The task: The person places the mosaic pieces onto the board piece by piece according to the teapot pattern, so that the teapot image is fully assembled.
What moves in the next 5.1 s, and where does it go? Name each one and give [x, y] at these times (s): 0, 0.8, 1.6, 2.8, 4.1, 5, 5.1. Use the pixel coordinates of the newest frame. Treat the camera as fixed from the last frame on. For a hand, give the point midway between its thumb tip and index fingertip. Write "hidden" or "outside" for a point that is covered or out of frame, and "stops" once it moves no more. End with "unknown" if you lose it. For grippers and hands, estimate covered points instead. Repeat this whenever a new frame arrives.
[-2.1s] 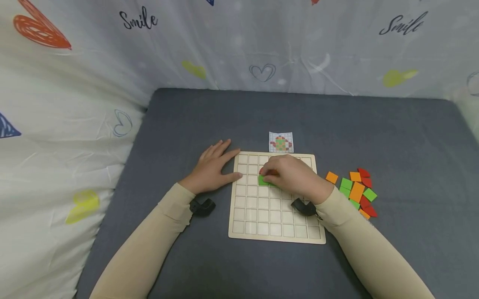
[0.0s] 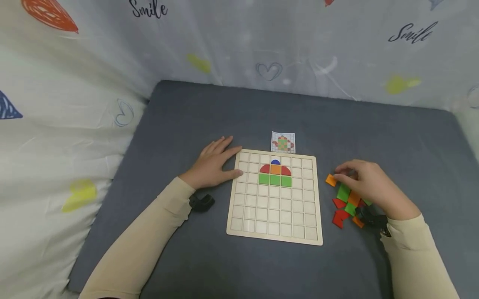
green square tile: [345, 188] [345, 188] [295, 179] [276, 193] stops
orange square tile: [331, 180] [331, 180] [331, 180] [331, 180] [331, 179] [322, 177] [318, 178]
right hand: [331, 177] [341, 188] [295, 180] [269, 192] [328, 180] [323, 179] [319, 179]

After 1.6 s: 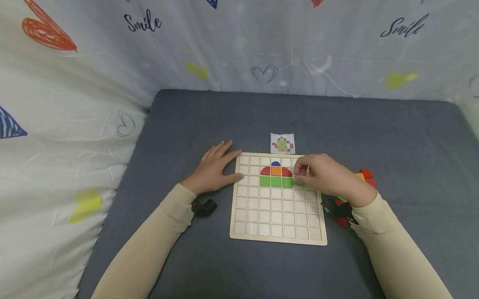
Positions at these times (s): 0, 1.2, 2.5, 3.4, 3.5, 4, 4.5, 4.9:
green square tile: [296, 179] [277, 194] stops
orange square tile: [333, 179] [333, 179] [332, 178] [323, 176] [319, 177] [291, 190] [288, 194] [288, 194]
right hand: [295, 180] [271, 194] [329, 179] [324, 178] [320, 178] [294, 189] [288, 195] [287, 193]

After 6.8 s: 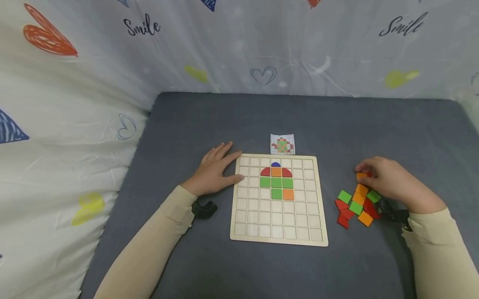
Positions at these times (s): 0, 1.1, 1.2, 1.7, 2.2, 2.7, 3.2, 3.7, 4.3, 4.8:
orange square tile: [362, 177] [321, 176] [314, 178] [286, 193] [275, 202] [276, 206] stops
right hand: [355, 178] [320, 180] [314, 182] [285, 197] [272, 206] [274, 206] [273, 208] [281, 195] [335, 183] [355, 189]

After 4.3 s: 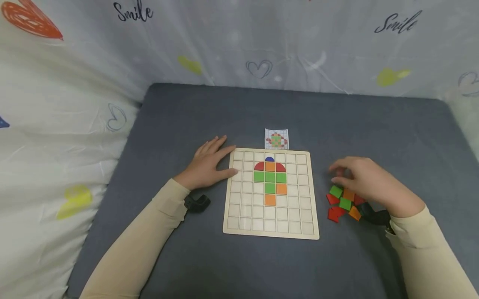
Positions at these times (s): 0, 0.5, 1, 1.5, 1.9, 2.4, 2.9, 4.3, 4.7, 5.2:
orange square tile: [350, 186] [350, 186] [346, 186] [324, 175] [295, 169] [266, 175] [257, 184] [259, 188] stops
right hand: [328, 178] [346, 184] [341, 187] [322, 178] [295, 172] [265, 179] [255, 188] [287, 174] [312, 177] [331, 190]

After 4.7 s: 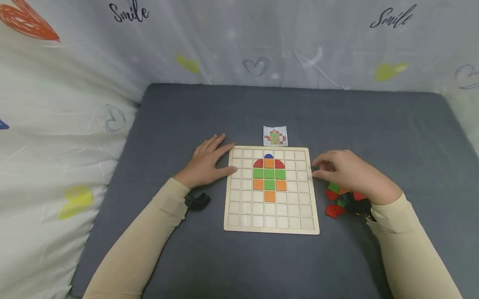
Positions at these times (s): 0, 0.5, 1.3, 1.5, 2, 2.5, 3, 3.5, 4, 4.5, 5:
green square tile: [334, 188] [333, 185] [319, 179] [308, 177] [290, 186] [280, 195] stops
right hand: [311, 173] [330, 186] [320, 182] [309, 178] [291, 187] [281, 197] [280, 197] [298, 182] [328, 185] [343, 206] [336, 200]

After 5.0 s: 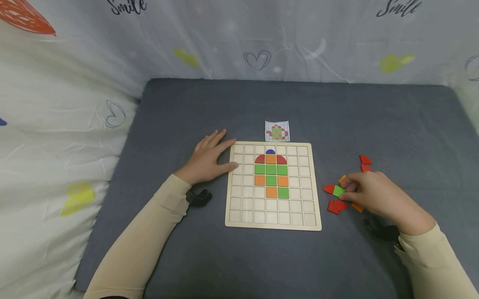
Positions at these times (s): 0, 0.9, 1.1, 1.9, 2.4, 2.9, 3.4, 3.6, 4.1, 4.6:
green square tile: [339, 192] [315, 181] [298, 180] [258, 192] stops
red quarter-circle tile: [329, 189] hidden hidden [320, 181] stops
right hand: [339, 196] [315, 184] [300, 182] [261, 194] [261, 194] [272, 181] [298, 169] [312, 165] [342, 172] [335, 181]

